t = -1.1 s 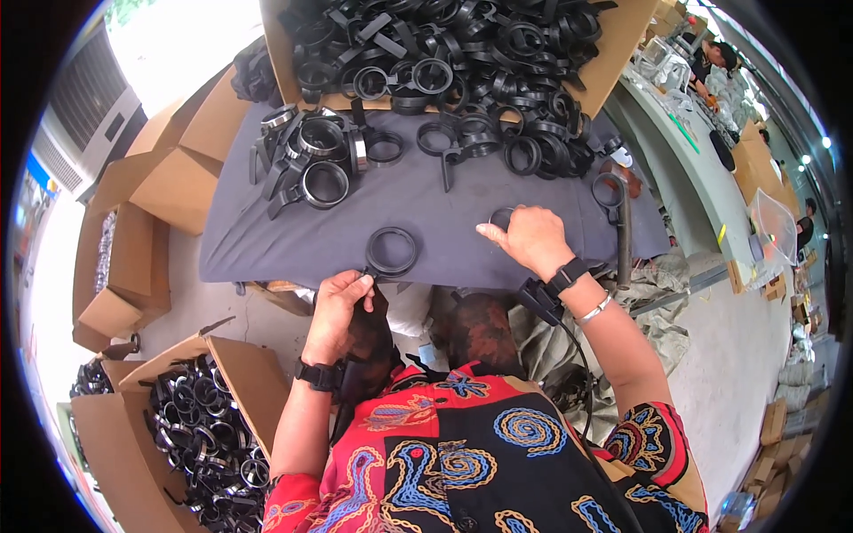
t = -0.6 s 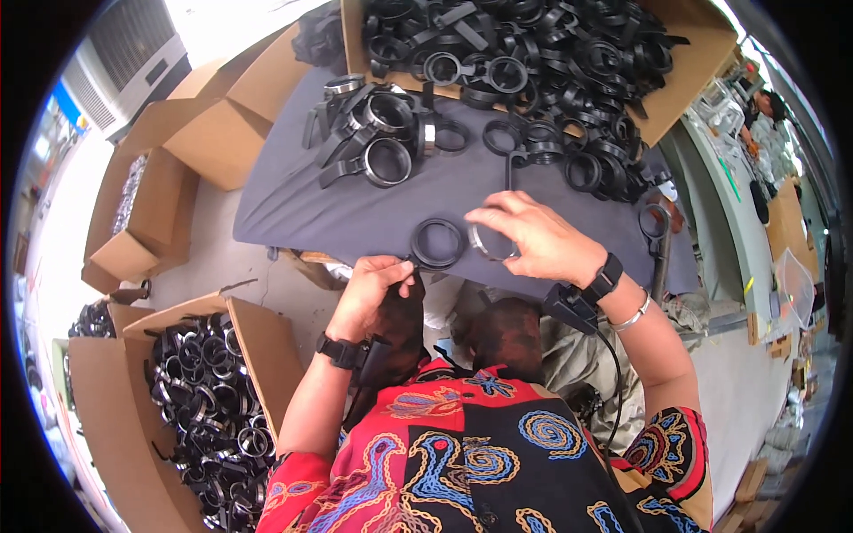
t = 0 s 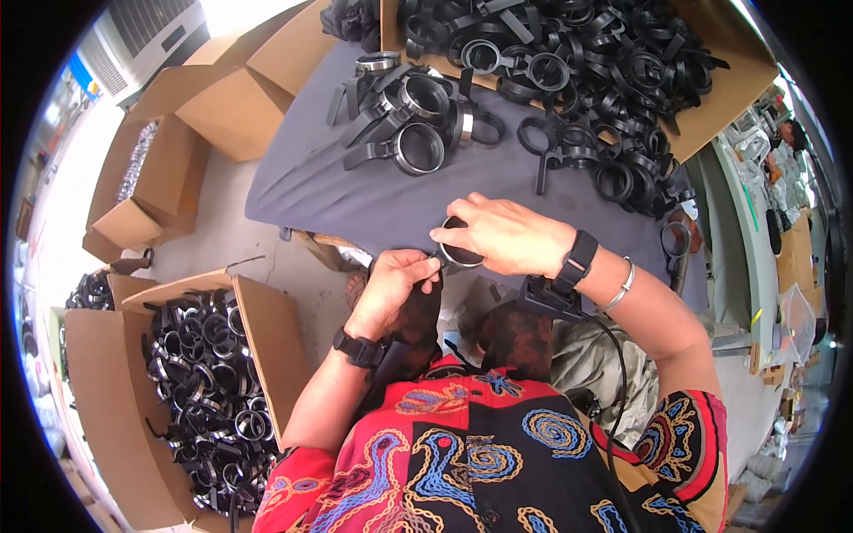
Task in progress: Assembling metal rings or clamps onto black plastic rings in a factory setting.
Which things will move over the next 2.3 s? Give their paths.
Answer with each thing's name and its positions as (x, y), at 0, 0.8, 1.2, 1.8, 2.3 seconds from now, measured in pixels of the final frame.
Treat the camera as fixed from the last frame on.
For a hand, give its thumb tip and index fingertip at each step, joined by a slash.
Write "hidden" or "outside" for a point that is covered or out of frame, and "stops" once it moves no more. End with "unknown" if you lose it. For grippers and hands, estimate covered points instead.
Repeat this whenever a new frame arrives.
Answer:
black plastic ring with handle: (457, 251) (443, 137) (434, 78) (455, 98) (455, 98)
silver metal ring: (461, 241) (446, 131) (436, 75) (456, 94) (456, 94)
black plastic ring with handle: (536, 136) (536, 136) (546, 132) (563, 126) (567, 144)
left hand: (436, 260)/(438, 276) (431, 264)/(433, 280) (408, 101)/(381, 107) (470, 139)/(463, 120) (538, 169)/(539, 158)
right hand: (487, 251)/(442, 232) (421, 243)/(415, 209) (517, 149)/(517, 150) (578, 148)/(575, 148) (585, 174)/(578, 166)

